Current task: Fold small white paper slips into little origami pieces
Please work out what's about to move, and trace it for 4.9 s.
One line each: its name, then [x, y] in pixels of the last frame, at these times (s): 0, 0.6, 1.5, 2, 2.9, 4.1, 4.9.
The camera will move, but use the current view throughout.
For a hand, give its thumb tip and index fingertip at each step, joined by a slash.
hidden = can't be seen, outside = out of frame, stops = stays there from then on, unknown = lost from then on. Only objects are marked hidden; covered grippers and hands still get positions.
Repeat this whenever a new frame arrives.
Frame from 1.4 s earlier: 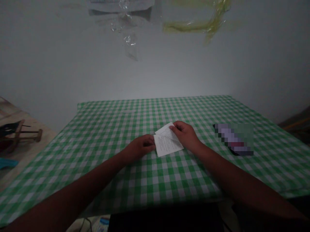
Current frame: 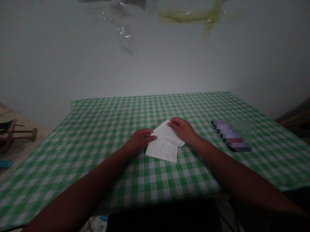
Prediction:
white printed paper slip: [162, 149] [162, 147] [154, 138] [139, 121] [131, 121] stops
white printed paper slip: [169, 132] [170, 130] [177, 121] [171, 113] [158, 143] [157, 145] [156, 140]
left hand: [157, 137]/[157, 137] [156, 137]/[155, 137] [148, 129]/[147, 129] [134, 122]/[133, 117] [152, 145]/[156, 141] [159, 150]/[158, 140] [151, 143]/[155, 135]
right hand: [168, 124]/[170, 127] [170, 120]/[172, 124] [183, 112]/[184, 116] [178, 115]/[179, 114] unknown

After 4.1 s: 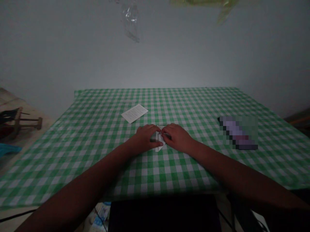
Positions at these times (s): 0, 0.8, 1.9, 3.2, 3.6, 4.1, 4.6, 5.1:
white printed paper slip: [159, 139] [160, 134] [159, 131] stops
left hand: [162, 144]/[161, 134] [154, 136]/[158, 129] [158, 142]/[156, 130] [157, 144]/[156, 134] [155, 142]/[156, 134] [154, 140]/[155, 134] [154, 137]/[156, 130] [153, 138]/[155, 127]
right hand: [163, 135]/[162, 136] [164, 147]/[158, 140] [162, 150]/[157, 138] [161, 149]/[157, 138] [158, 141]/[157, 140] [155, 146]/[155, 136] [160, 143]/[155, 138] [160, 144]/[155, 137]

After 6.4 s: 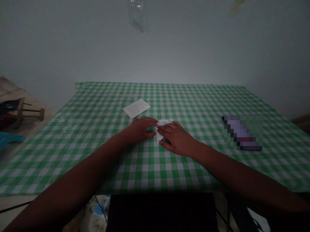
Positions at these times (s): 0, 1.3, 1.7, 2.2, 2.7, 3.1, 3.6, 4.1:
left hand: [154, 134]/[158, 126] [156, 129]/[157, 128] [156, 130]/[158, 128] [156, 130]/[158, 128] [158, 135]/[158, 129] [159, 143]/[158, 129] stops
right hand: [160, 143]/[156, 132] [159, 140]/[155, 131] [157, 143]/[155, 131] [159, 142]/[155, 131] [164, 137]/[158, 129] [170, 142]/[163, 142] [168, 147]/[162, 143] [168, 146]/[162, 137]

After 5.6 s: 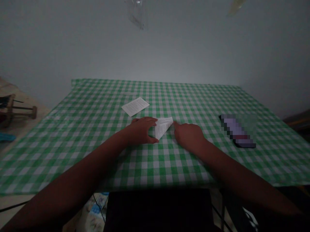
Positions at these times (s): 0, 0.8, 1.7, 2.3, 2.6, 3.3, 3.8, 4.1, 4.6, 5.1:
white printed paper slip: [162, 126] [160, 128] [162, 127] [162, 127] [162, 125] [163, 136] [161, 138] [160, 138] [161, 133] [160, 132]
left hand: [158, 142]/[157, 127] [150, 137]/[157, 127] [157, 143]/[157, 126] [155, 143]/[157, 125] [156, 141]/[160, 128] [158, 138]/[159, 136] [154, 140]/[159, 137] [156, 149]/[161, 136] [157, 139]/[160, 138] [157, 136]/[159, 134]
right hand: [176, 129]/[175, 125] [164, 132]/[167, 129] [162, 146]/[161, 143] [173, 126]/[170, 123] [166, 135]/[165, 133] [174, 126]/[164, 115] [170, 149]/[160, 131] [167, 147]/[161, 135] [166, 135]/[164, 137] [164, 132]/[164, 129]

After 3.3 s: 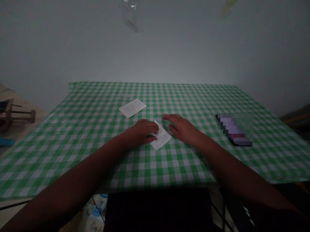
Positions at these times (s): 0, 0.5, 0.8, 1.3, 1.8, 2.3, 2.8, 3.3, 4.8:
white printed paper slip: [160, 137] [158, 139] [157, 139] [158, 133] [157, 133] [156, 125] [155, 127] [155, 126] [154, 124]
left hand: [156, 139]/[157, 137] [151, 141]/[156, 137] [153, 150]/[158, 137] [154, 140]/[157, 139] [154, 137]/[157, 135] [155, 131]/[155, 131] [149, 128]/[155, 127] [153, 135]/[154, 127] [154, 132]/[152, 125]
right hand: [171, 126]/[160, 116] [167, 150]/[158, 132] [165, 147]/[158, 136] [163, 136]/[161, 138] [161, 133]/[161, 130] [160, 140]/[155, 133] [159, 142]/[155, 132] stops

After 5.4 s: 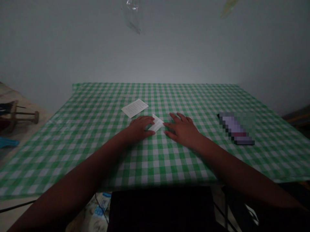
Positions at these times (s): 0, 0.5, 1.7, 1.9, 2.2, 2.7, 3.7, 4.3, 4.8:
left hand: [153, 133]/[154, 125] [151, 134]/[154, 126] [153, 135]/[158, 126] [152, 133]/[160, 126] [148, 132]/[155, 134] [150, 131]/[154, 132] [149, 132]/[153, 124] [153, 126]/[154, 118] [155, 128]/[153, 125]
right hand: [165, 133]/[164, 124] [165, 129]/[167, 122] [163, 133]/[160, 122] [164, 135]/[160, 123] [164, 135]/[160, 123] [164, 133]/[161, 126] [163, 137]/[161, 130] [166, 128]/[161, 126] [164, 131]/[163, 129]

